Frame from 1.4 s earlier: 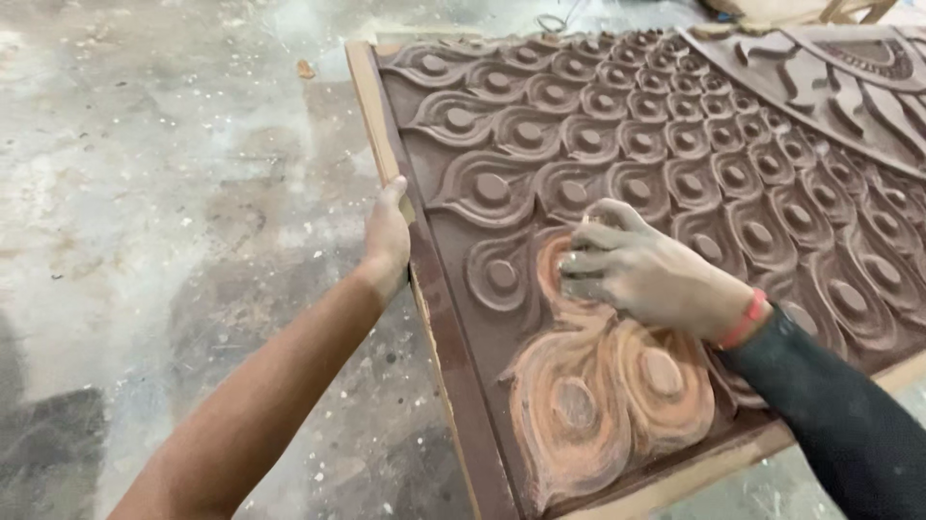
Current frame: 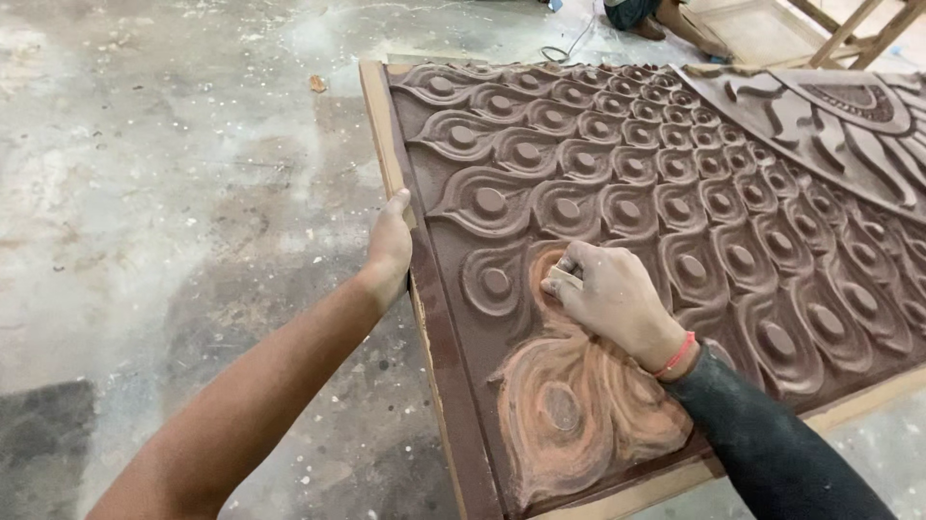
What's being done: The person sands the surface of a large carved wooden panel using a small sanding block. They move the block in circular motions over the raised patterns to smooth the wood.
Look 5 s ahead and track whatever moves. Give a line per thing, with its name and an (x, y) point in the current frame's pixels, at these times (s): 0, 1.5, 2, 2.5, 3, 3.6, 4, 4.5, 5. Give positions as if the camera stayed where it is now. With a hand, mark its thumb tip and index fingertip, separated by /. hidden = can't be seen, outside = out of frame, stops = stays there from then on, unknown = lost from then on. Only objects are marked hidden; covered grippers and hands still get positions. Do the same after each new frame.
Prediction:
small folded piece of sandpaper: (561, 273) (587, 276) (588, 275) (593, 259) (573, 284) (600, 254) (585, 237) (596, 232) (593, 257)
right hand: (556, 277)/(575, 275) (581, 293)/(571, 279) (596, 289)/(586, 274) (592, 269)/(584, 259) (580, 291)/(569, 275) (594, 273)/(598, 252) (574, 241)/(596, 231) (574, 240)/(595, 238) (579, 275)/(598, 262)

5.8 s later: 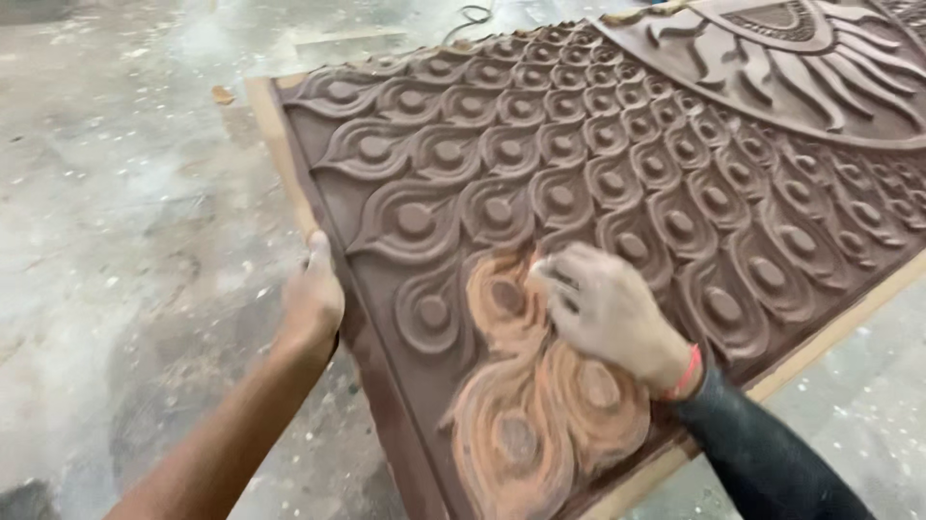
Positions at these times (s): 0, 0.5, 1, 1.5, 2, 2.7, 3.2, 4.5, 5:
small folded piece of sandpaper: (540, 270) (548, 290) (535, 283) (492, 266) (506, 269) (514, 252) (493, 285) (517, 282) (529, 288)
left hand: (317, 238)/(329, 263) (375, 305)/(404, 297) (383, 308)/(402, 294) (381, 306)/(396, 297) (371, 304)/(388, 295) (376, 302)/(392, 301) (373, 304)/(388, 294) (373, 305)/(395, 295) (377, 306)/(400, 300)
right hand: (544, 289)/(545, 272) (542, 292)/(543, 275) (546, 301)/(540, 277) (516, 289)/(497, 268) (522, 298)/(508, 276) (531, 271)/(510, 251) (517, 306)/(497, 290) (510, 286)/(546, 296) (505, 277)/(550, 295)

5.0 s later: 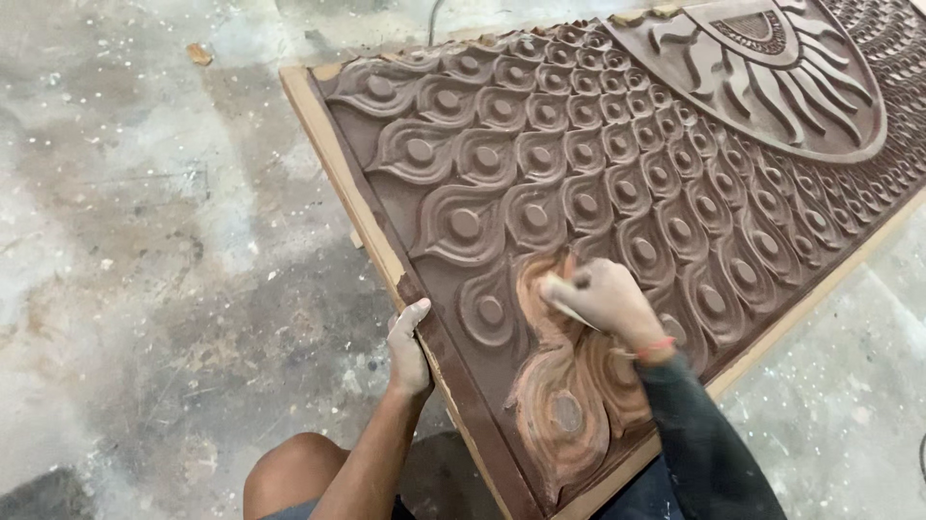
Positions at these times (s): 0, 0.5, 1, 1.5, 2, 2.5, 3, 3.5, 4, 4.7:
small folded piece of sandpaper: (558, 292) (573, 306) (578, 304) (572, 290) (578, 320) (576, 310) (588, 293) (592, 271) (573, 313) (582, 319)
right hand: (542, 284)/(573, 297) (549, 298)/(581, 307) (561, 297)/(585, 304) (562, 286)/(591, 300) (561, 300)/(590, 314) (564, 303)/(592, 310) (580, 290)/(596, 291) (581, 279)/(602, 277) (578, 321)/(576, 314) (587, 339)/(584, 323)

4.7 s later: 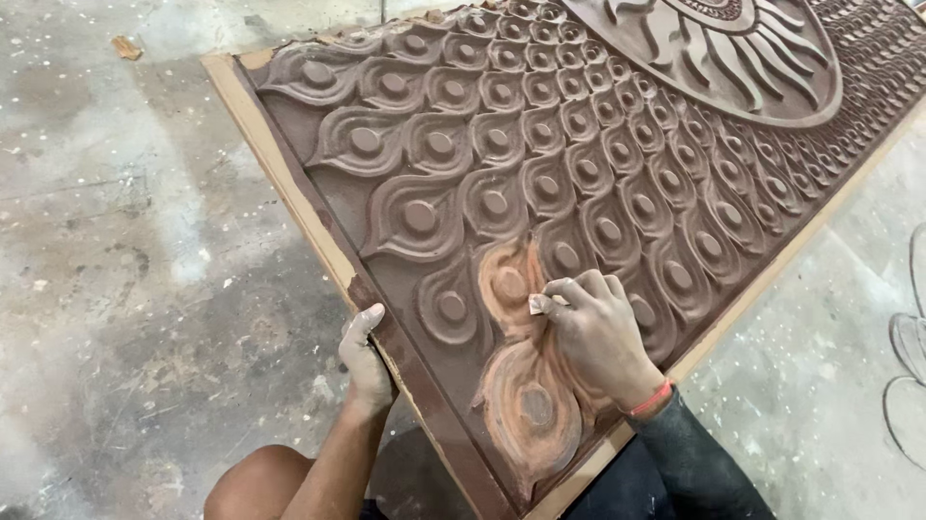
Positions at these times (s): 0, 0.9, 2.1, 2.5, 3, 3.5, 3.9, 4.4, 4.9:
small folded piece of sandpaper: (538, 303) (531, 276) (526, 224) (519, 229) (522, 231) (523, 231) (524, 258) (551, 268) (518, 317)
right hand: (545, 323)/(541, 307) (555, 296)/(534, 277) (535, 225)/(527, 219) (530, 228)/(520, 214) (527, 227)/(524, 213) (521, 242)/(520, 232) (526, 256)/(528, 241) (537, 271)/(550, 269) (515, 313)/(531, 311)

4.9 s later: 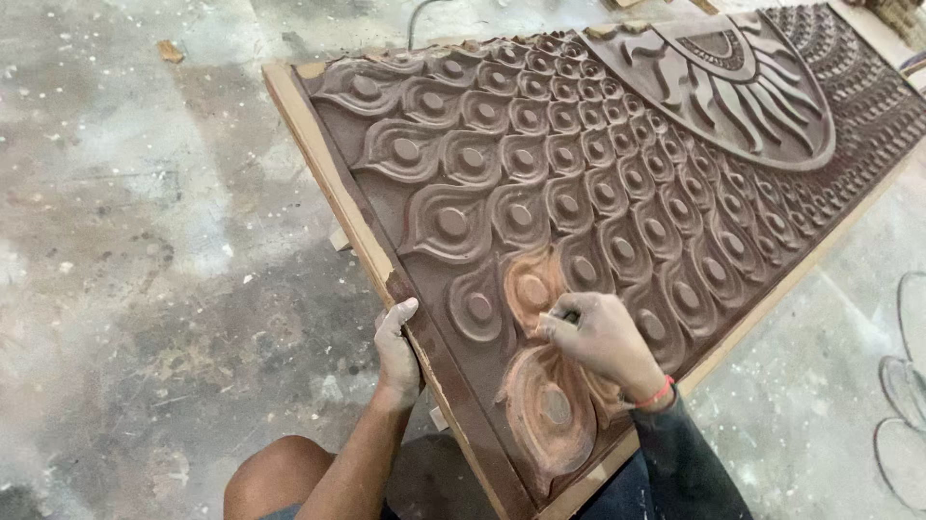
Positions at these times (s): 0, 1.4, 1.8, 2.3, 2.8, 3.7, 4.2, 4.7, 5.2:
small folded piece of sandpaper: (547, 324) (528, 339) (529, 322) (516, 288) (517, 290) (542, 254) (533, 262) (518, 284) (514, 274)
right hand: (545, 319)/(558, 319) (514, 329)/(530, 333) (514, 306)/(535, 310) (510, 289)/(528, 288) (502, 279)/(523, 276) (528, 250)/(553, 262) (527, 249)/(552, 263) (509, 267)/(532, 270) (509, 277)/(533, 274)

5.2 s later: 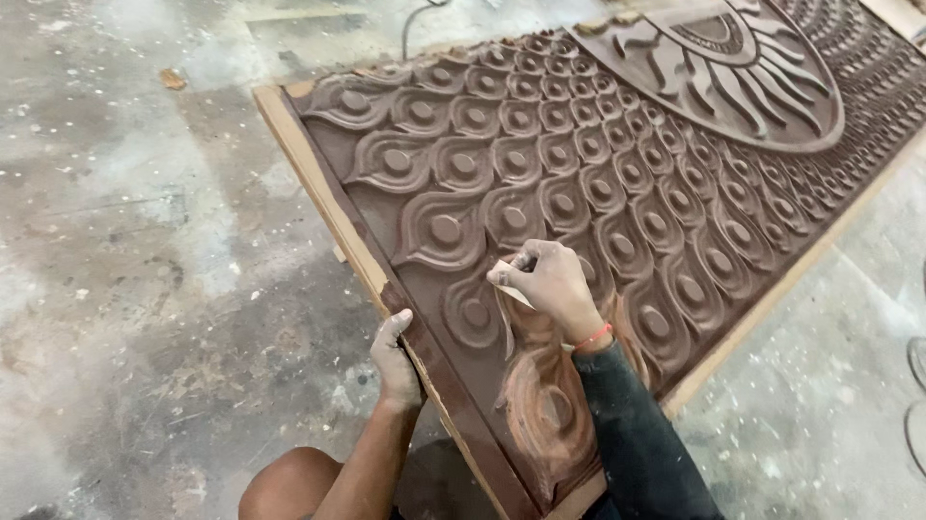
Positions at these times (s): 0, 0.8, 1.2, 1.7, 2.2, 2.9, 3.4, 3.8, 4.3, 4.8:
small folded piece of sandpaper: (505, 280) (521, 316) (524, 302) (516, 329) (528, 329) (523, 325) (518, 328) (520, 337) (520, 333) (535, 336)
right hand: (499, 283)/(524, 279) (511, 303)/(531, 301) (517, 304)/(537, 299) (512, 320)/(528, 323) (509, 324)/(520, 315) (513, 330)/(517, 325) (509, 331)/(514, 326) (508, 332)/(511, 324) (522, 326)/(525, 317) (516, 330)/(521, 321)

